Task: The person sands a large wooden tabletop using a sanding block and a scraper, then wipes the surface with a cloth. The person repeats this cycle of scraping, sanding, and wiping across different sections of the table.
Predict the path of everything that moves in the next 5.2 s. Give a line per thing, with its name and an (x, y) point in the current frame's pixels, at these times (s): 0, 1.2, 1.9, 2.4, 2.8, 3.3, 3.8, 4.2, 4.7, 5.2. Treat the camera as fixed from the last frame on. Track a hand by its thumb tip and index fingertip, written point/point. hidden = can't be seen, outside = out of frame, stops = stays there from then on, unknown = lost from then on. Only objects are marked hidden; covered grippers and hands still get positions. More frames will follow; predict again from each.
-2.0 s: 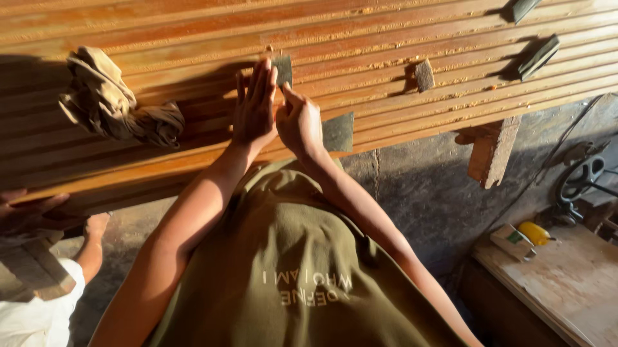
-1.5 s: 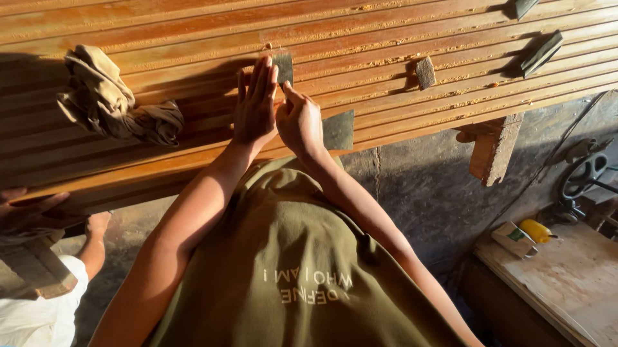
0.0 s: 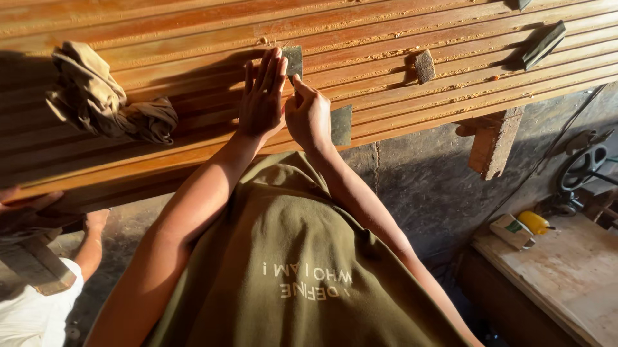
metal putty knife scraper: (294, 67) (320, 77) (374, 119) (329, 96) (269, 61) (268, 60) (268, 57) (270, 60) (270, 50) (222, 65)
crumpled beige cloth: (102, 99) (102, 99) (354, 53) (223, 108) (199, 126) stops
left hand: (283, 90)/(282, 56) (221, 84)/(189, 47) (358, 46)/(361, 50) (237, 120)/(228, 114) (264, 88)/(251, 50) (268, 95)/(253, 53) (267, 91)/(254, 51) (272, 89)/(256, 50) (257, 76)/(244, 39) (215, 82)/(219, 86)
right hand: (297, 99)/(296, 76) (324, 109)/(326, 85) (365, 143)/(373, 127) (328, 126)/(333, 106) (276, 90)/(273, 67) (271, 92)/(270, 68) (273, 88)/(270, 68) (275, 87)/(271, 66) (276, 83)/(275, 59) (246, 116)/(243, 93)

